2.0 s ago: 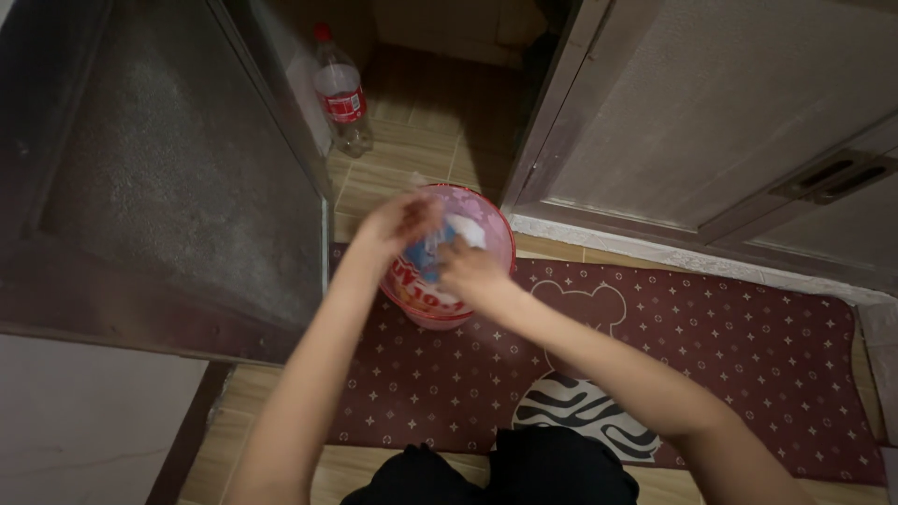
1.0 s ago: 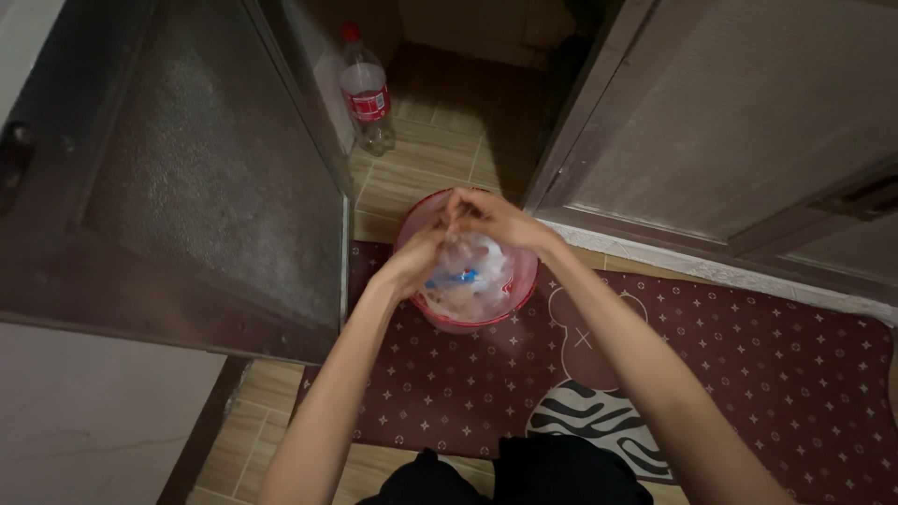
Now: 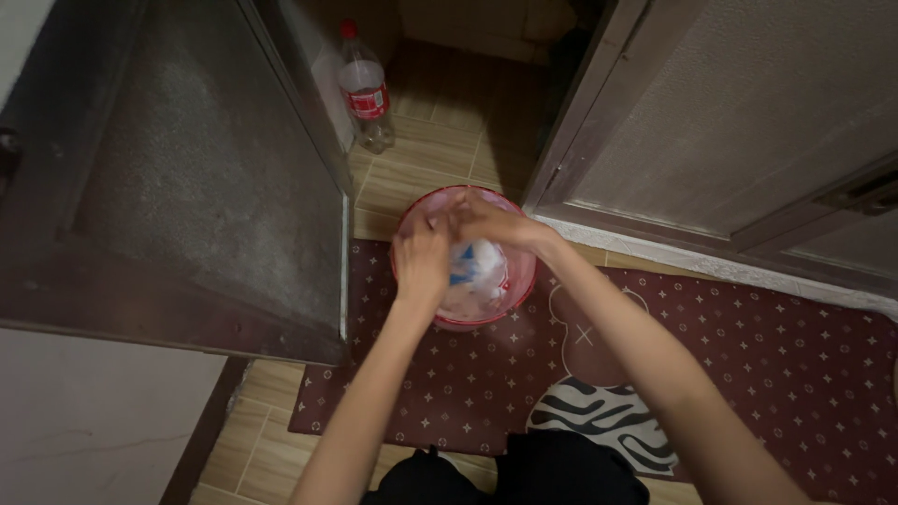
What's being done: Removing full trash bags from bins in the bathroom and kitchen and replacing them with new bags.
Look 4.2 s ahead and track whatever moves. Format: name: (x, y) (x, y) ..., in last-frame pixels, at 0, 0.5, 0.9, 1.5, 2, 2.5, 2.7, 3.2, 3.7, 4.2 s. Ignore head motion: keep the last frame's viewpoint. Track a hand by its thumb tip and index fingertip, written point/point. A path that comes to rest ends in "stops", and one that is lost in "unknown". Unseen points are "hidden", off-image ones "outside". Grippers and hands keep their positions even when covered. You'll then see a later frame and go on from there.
full white printed trash bag: (471, 274) (465, 273) (467, 273) (465, 268) (463, 262) (463, 263) (461, 262) (459, 260) stops
left hand: (436, 239)/(440, 217) (440, 242)/(448, 232) (448, 252)/(461, 244) (445, 239)/(450, 240) (423, 242)/(437, 229) (431, 248)/(442, 240) (428, 250)/(438, 242) (421, 260)/(440, 236) (430, 230)/(425, 227) (394, 257)/(377, 245)
right hand: (458, 229)/(452, 208) (461, 234)/(462, 211) (475, 244)/(474, 235) (478, 237)/(479, 235) (504, 236)/(490, 223) (484, 217)/(488, 214) (484, 215)/(488, 212) (495, 233)/(493, 226) (460, 245)/(454, 218) (460, 241)/(456, 223)

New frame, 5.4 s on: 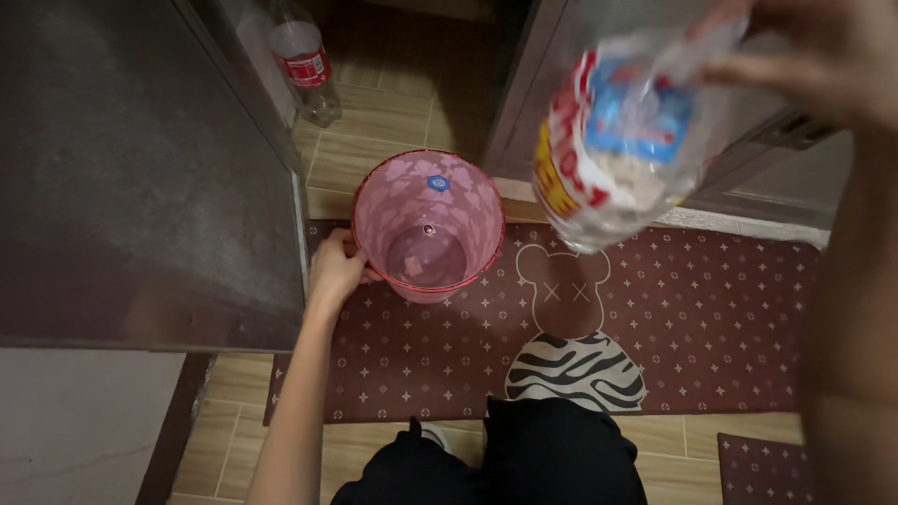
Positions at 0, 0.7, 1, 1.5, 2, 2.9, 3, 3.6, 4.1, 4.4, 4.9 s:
pink plastic trash bin: (428, 224) (432, 216) (435, 213) (458, 223) (456, 225) hidden hidden hidden hidden hidden hidden
full white printed trash bag: (624, 137) (589, 217) (598, 216) (582, 209) (582, 209) (582, 209) (582, 209) hidden hidden hidden hidden
left hand: (368, 245)/(360, 240) (364, 228)/(356, 217) (365, 220)/(357, 205) (390, 226)/(382, 212) (384, 220)/(362, 220) unknown
right hand: (718, 44)/(720, 11) (649, 194)/(620, 188) (664, 183)/(634, 180) (648, 163)/(615, 152) (512, 170)/(495, 146) unknown

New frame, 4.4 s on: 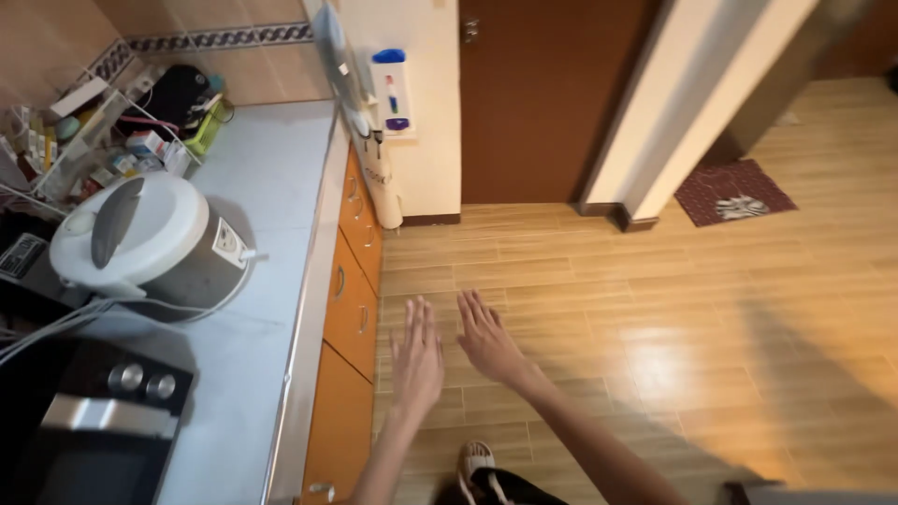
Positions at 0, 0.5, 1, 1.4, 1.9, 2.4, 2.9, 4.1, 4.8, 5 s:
empty blue plastic bag: (389, 56) (389, 56) (389, 56) (390, 25) (393, 49) (353, 60) (375, 41) (445, 80) (603, 218) (623, 286)
left hand: (435, 337)/(426, 305) (393, 160)/(390, 129) (383, 109)/(378, 84) (381, 78)/(372, 63) (392, 58)/(388, 71) (349, 73)/(343, 71) (367, 53)/(373, 64) (409, 60)/(409, 60) (626, 221)/(638, 222) (669, 277)/(683, 282)
right hand: (460, 343)/(462, 300) (408, 170)/(411, 142) (407, 79)/(406, 61) (403, 38)/(403, 30) (407, 44)/(408, 52) (389, 75)/(389, 67) (376, 46)/(376, 35) (579, 120)/(568, 131) (610, 233)/(617, 247) (633, 320)/(625, 328)

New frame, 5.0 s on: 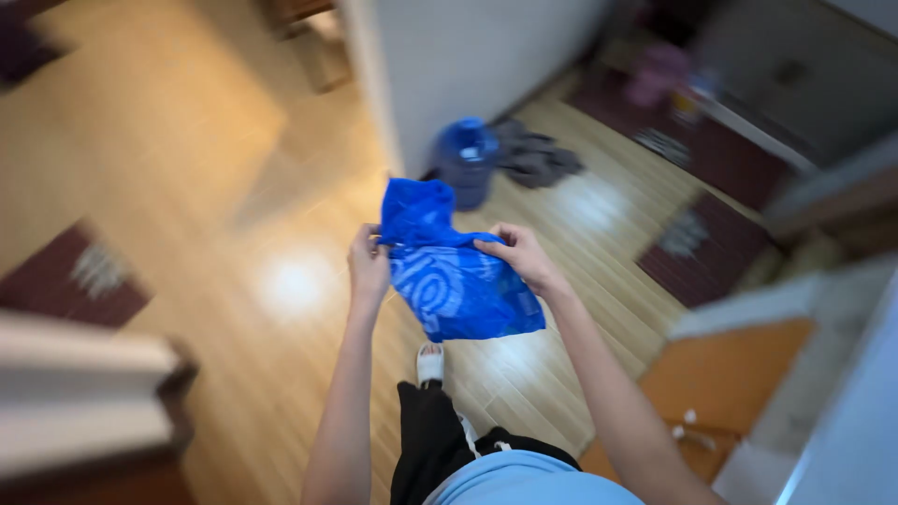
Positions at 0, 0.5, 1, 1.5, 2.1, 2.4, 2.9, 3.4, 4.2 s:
empty blue plastic bag: (452, 267) (549, 180) (582, 150) (606, 93) (683, 90) (700, 62) (711, 44) (732, 12) outside
left hand: (383, 244)/(384, 231) (532, 195)/(531, 182) (536, 97)/(542, 107) (602, 64)/(598, 72) (660, 41)/(675, 36) (686, 35)/(682, 13) (716, 17)/(726, 6) outside outside
right hand: (477, 245)/(484, 249) (576, 161)/(568, 160) (631, 170)/(634, 180) (708, 141)/(706, 146) (706, 93)/(716, 81) (732, 64)/(735, 58) (757, 71)/(753, 69) (783, 52)/(780, 48) (761, 17)/(757, 9)

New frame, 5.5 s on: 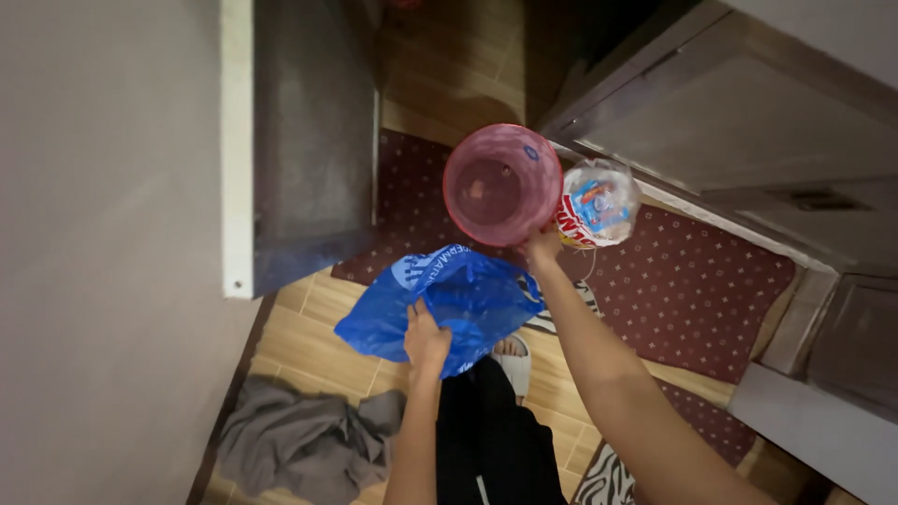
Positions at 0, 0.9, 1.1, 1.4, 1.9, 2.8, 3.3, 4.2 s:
pink plastic trash bin: (502, 184) (782, 19) outside outside outside hidden hidden hidden
empty blue plastic bag: (442, 304) (796, 264) outside outside outside hidden hidden hidden
left hand: (443, 328)/(418, 298) (778, 260)/(704, 257) outside outside outside unknown
right hand: (532, 220)/(534, 215) outside/(875, 24) outside outside outside unknown

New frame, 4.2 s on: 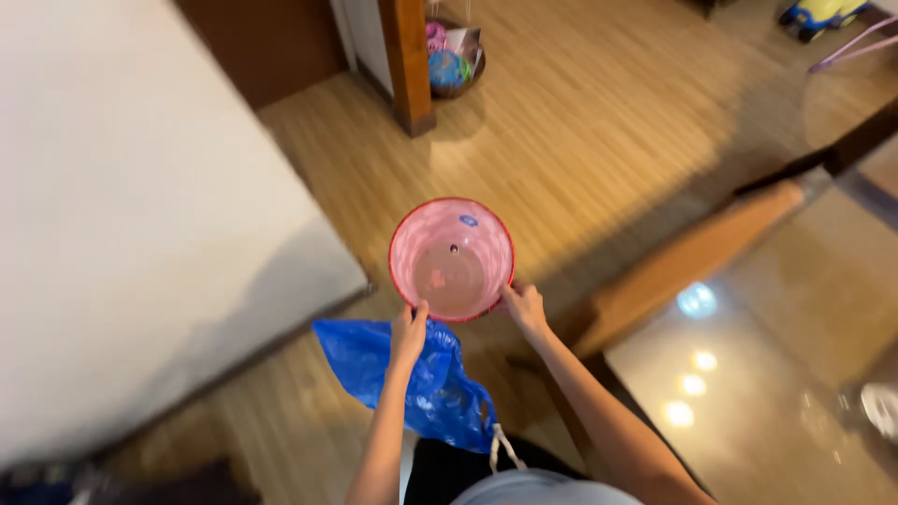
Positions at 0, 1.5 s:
pink plastic trash bin: (452, 260) (162, 122)
empty blue plastic bag: (414, 382) (187, 163)
left hand: (424, 304)/(422, 309) (166, 142)/(171, 150)
right hand: (502, 285)/(499, 292) (177, 112)/(180, 116)

